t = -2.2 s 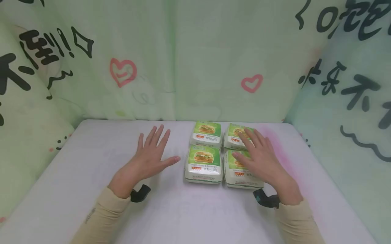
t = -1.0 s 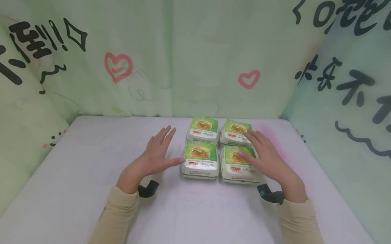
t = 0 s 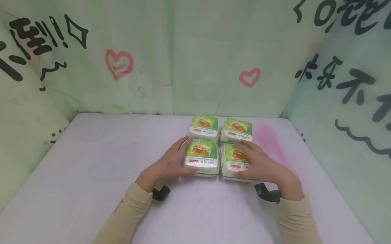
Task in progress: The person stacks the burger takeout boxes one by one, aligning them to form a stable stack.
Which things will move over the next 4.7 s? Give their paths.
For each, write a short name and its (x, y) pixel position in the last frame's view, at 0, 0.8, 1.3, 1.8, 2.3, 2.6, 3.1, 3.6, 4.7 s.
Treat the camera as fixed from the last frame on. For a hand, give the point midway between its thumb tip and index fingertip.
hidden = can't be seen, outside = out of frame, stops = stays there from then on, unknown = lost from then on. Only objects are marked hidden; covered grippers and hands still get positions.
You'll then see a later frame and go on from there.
green and white burger box: (202, 157) (196, 159) (196, 160) (193, 162) (190, 164) (190, 165) (187, 164) (186, 166) (185, 173)
green and white burger box: (238, 161) (238, 162) (236, 161) (236, 162) (235, 160) (235, 153) (232, 149) (216, 149) hidden
left hand: (200, 153) (196, 155) (195, 155) (192, 156) (189, 158) (188, 159) (183, 159) (184, 159) (186, 162)
right hand: (238, 158) (242, 159) (241, 159) (241, 159) (240, 157) (240, 151) (239, 147) (224, 147) unknown

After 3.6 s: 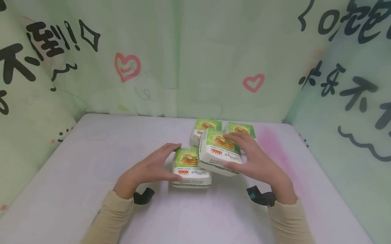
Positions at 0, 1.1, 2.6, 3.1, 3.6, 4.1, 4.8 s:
green and white burger box: (191, 167) (189, 174) (192, 184) stops
green and white burger box: (220, 151) hidden (195, 158) stops

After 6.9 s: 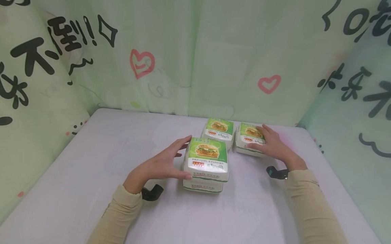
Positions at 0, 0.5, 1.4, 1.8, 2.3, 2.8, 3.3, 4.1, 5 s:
green and white burger box: (251, 139) (251, 139) (252, 142) (255, 141) (254, 138) (251, 134) (248, 132) (239, 133) (215, 141)

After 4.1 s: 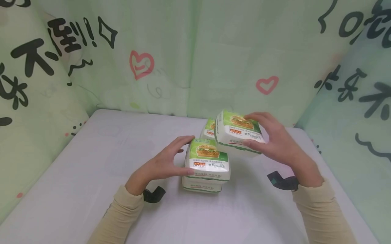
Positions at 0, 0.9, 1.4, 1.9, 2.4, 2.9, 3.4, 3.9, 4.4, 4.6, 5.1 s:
green and white burger box: (238, 133) (214, 141) (211, 142) stops
green and white burger box: (210, 129) (210, 129) (210, 129) (210, 129) (210, 129) (210, 129) (210, 129) (210, 129) (210, 129) (210, 129) (222, 121)
left hand: (200, 153) (200, 150) (199, 151) (199, 152) (199, 153) (197, 152) (188, 145) (193, 137) (197, 138) stops
right hand: (247, 130) (224, 137) (219, 140) (218, 141) (219, 141) (226, 134) (250, 118) (246, 124) (237, 131) (233, 131) (229, 132)

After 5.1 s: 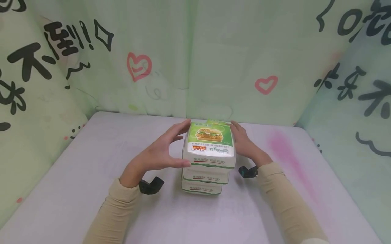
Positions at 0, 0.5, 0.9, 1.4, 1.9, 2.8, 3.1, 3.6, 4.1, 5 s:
green and white burger box: (219, 123) (220, 124) (224, 127) (226, 129) (228, 126) (239, 116) (242, 111) (242, 106) (237, 106) (218, 122)
right hand: (229, 133) (227, 133) (230, 134) (235, 132) (239, 127) (251, 116) (255, 110) (257, 102) (254, 100) (235, 116)

